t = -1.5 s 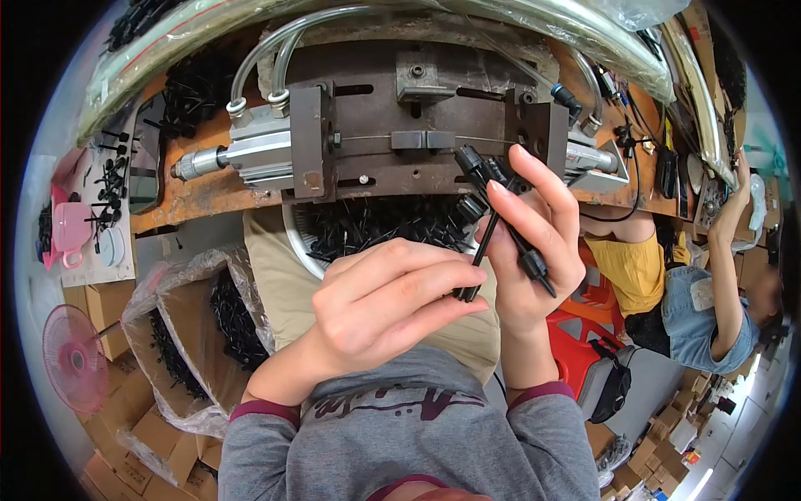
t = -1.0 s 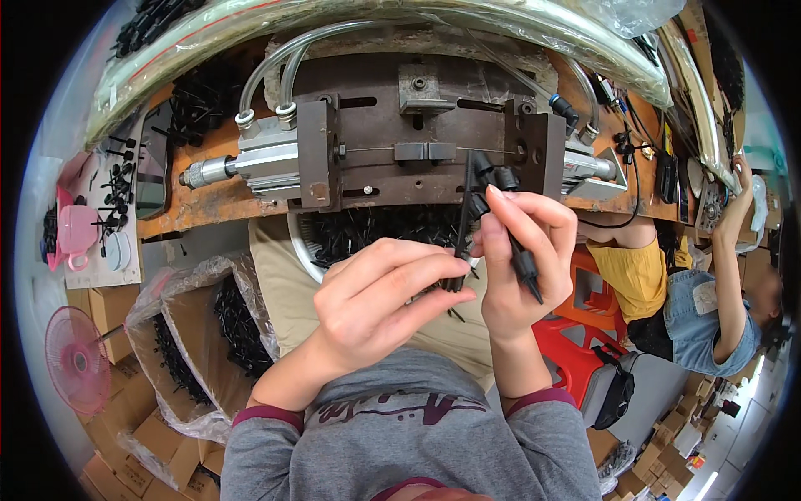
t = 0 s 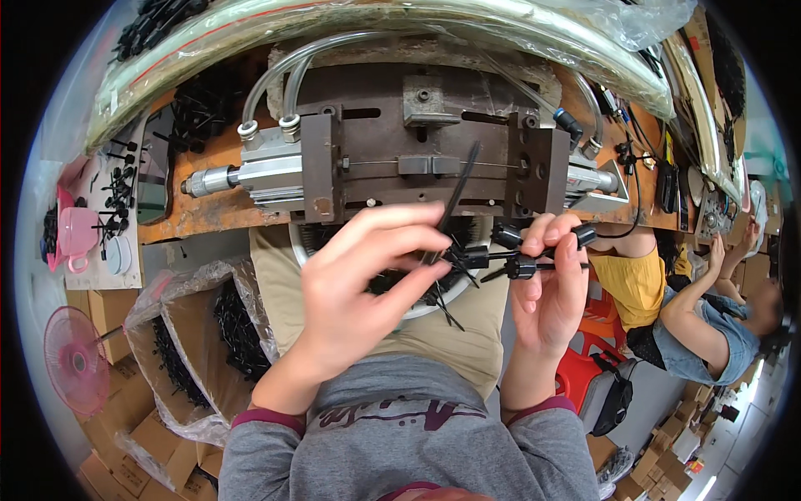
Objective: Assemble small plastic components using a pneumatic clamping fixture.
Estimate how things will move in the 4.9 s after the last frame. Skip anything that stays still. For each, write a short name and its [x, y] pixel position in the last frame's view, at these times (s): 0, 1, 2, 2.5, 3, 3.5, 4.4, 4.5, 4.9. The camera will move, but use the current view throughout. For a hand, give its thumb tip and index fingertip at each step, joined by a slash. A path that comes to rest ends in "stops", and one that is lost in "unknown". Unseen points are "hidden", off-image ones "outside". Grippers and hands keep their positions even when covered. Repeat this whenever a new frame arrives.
bunch of black plastic applicator stems: [532, 253] [541, 249] [545, 258] [516, 253] [556, 250] [583, 267] hidden hidden hidden
black plastic applicator stem: [453, 203] [316, 348] [436, 257] hidden hidden hidden hidden hidden hidden
black plastic applicator stem: [491, 256] [443, 313] [432, 153] hidden hidden hidden hidden hidden hidden
black plastic applicator stem: hidden hidden hidden [497, 299] [431, 168] [431, 153] hidden hidden hidden
black plastic applicator stem: hidden hidden hidden hidden hidden hidden [433, 175] [431, 164] [432, 154]
left hand: [440, 266]/[433, 240] [417, 380]/[422, 333] [433, 241]/[433, 212] [449, 316]/[469, 289] [427, 257]/[432, 232] [419, 233]/[424, 214] [421, 261]/[427, 239] [414, 248]/[420, 226] [420, 242]/[429, 215]
right hand: [574, 239]/[551, 237] [584, 226]/[561, 230] [550, 243]/[546, 241] [512, 252]/[494, 250] [547, 260]/[539, 230] [549, 266]/[566, 244] [515, 234]/[543, 226] [529, 240]/[548, 226] [548, 255]/[532, 248]

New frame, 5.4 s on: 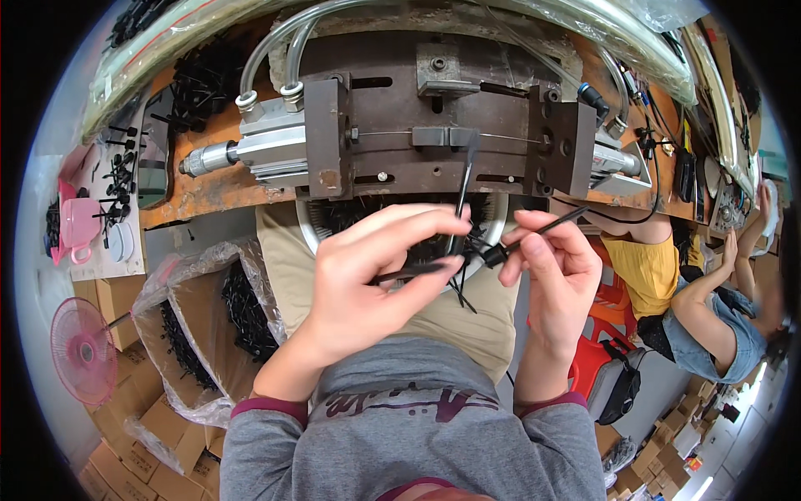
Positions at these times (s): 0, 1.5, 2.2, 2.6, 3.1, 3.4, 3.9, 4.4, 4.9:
black plastic applicator stem: [533, 234] [445, 123] [447, 181] [456, 231] [465, 297] [463, 305] [484, 288] [480, 293] [478, 293]
left hand: [441, 270]/[454, 233] [442, 217]/[444, 188] [439, 273]/[441, 246] [402, 298]/[407, 263] [440, 348]/[448, 326] [439, 354]/[451, 333] [433, 345]/[448, 331] [429, 343]/[448, 328] [436, 344]/[446, 328]
right hand: [529, 237]/[520, 219] [537, 245]/[532, 229] [480, 257]/[487, 249] [489, 262]/[489, 249] [498, 271]/[495, 239] [488, 261]/[468, 265] [518, 242]/[471, 255] [512, 256]/[471, 260] [508, 261]/[460, 265]

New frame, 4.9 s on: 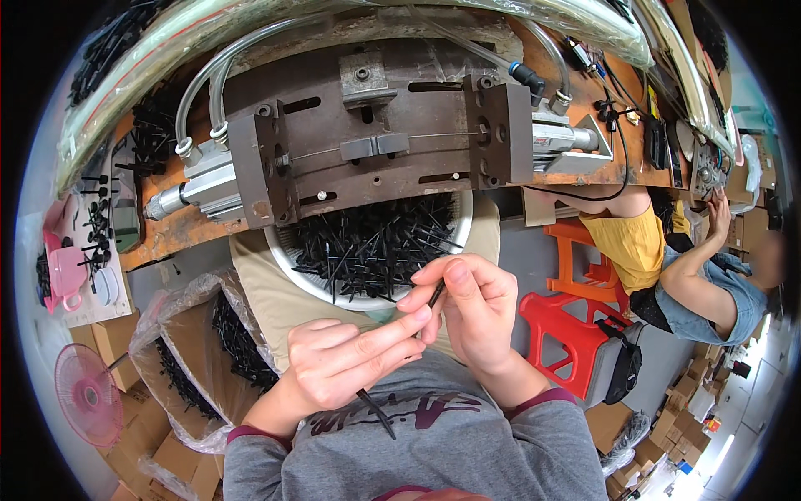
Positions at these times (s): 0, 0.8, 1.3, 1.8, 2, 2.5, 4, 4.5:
black plastic applicator stem: [434, 297] [378, 134] [377, 131] [432, 287] [427, 299] [399, 298] [61, 159] [58, 145]
left hand: [404, 352]/[408, 336] [388, 224]/[383, 198] [388, 224]/[381, 197] [407, 347]/[416, 307] [404, 361]/[416, 338] [377, 355]/[385, 338] [78, 138]/[76, 126] [71, 132]/[68, 131]
right hand: [458, 261]/[412, 271] [448, 277]/[433, 264] [437, 290]/[437, 258] [476, 234]/[455, 225] [463, 243]/[434, 245] [468, 234]/[408, 233] [430, 281]/[418, 270] [432, 276]/[419, 264]

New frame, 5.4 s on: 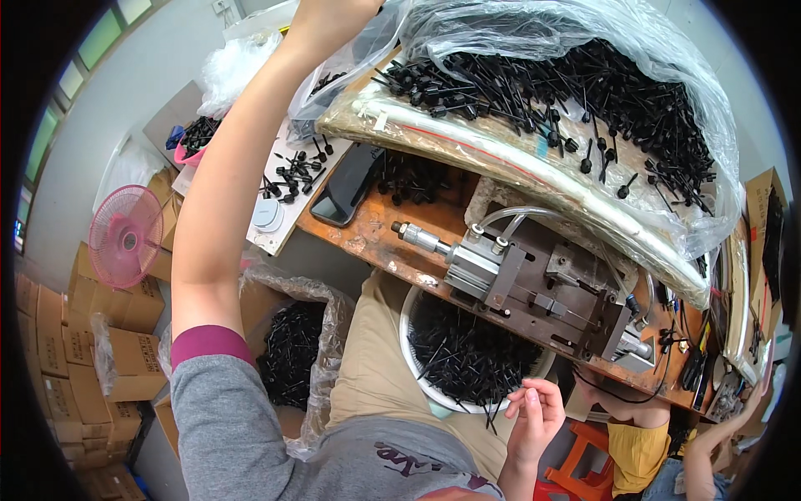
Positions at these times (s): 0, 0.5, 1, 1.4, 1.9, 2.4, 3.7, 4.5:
black plastic applicator stem: hidden hidden [492, 368] [508, 387] [523, 386] [522, 392] [529, 365] [548, 293]
left hand: outside [491, 183]/[460, 204] [490, 386]/[501, 370] [473, 414]/[494, 399] [474, 426]/[492, 412] [473, 428]/[494, 414] [495, 402]/[510, 385] [524, 347]/[534, 332]
right hand: [530, 391]/[527, 382] [528, 388]/[528, 374] [522, 365]/[520, 355] [544, 362]/[529, 359] [563, 360]/[544, 364] [555, 366]/[537, 365] [523, 379]/[519, 366] [492, 422]/[510, 417]

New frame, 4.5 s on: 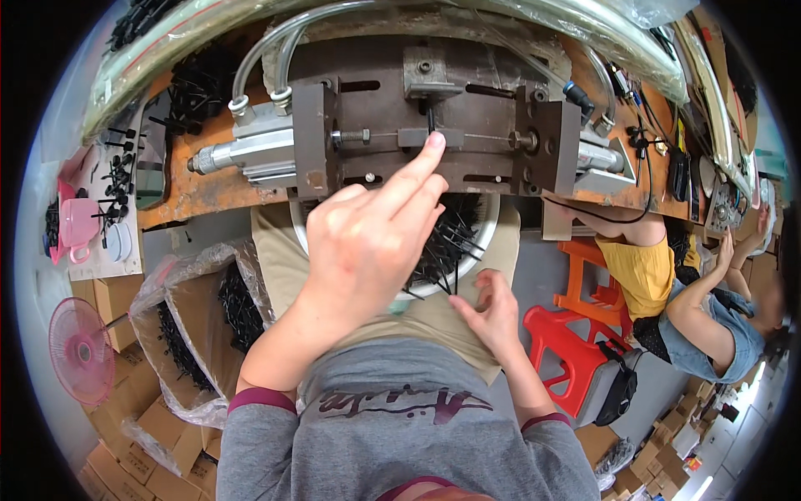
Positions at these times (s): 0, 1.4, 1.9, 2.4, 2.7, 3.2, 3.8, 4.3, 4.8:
right hand: [459, 297]/[477, 283] [386, 283]/[389, 251] unknown

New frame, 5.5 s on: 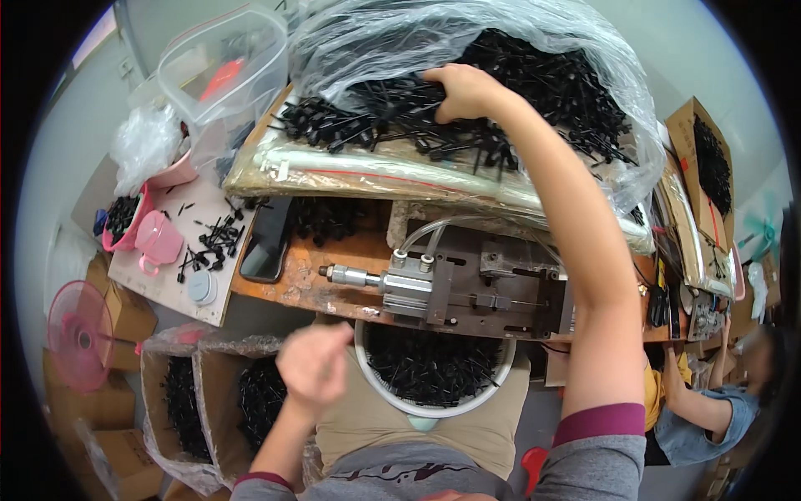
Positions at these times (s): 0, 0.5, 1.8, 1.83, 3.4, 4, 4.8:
heap of black plastic applicator stems: [453, 123] [496, 127] [481, 126] stops
left hand: [332, 340]/[346, 330] [292, 230]/[267, 206] [400, 390]/[404, 369] [398, 387]/[402, 367] [337, 337]/[326, 316] [340, 345]/[328, 324] [348, 352]/[335, 330]
right hand: [447, 116]/[428, 76] [518, 132]/[513, 100] [468, 385]/[466, 379] [469, 387]/[468, 381] [453, 414]/[457, 412] [485, 402]/[490, 394] [557, 447]/[603, 405]

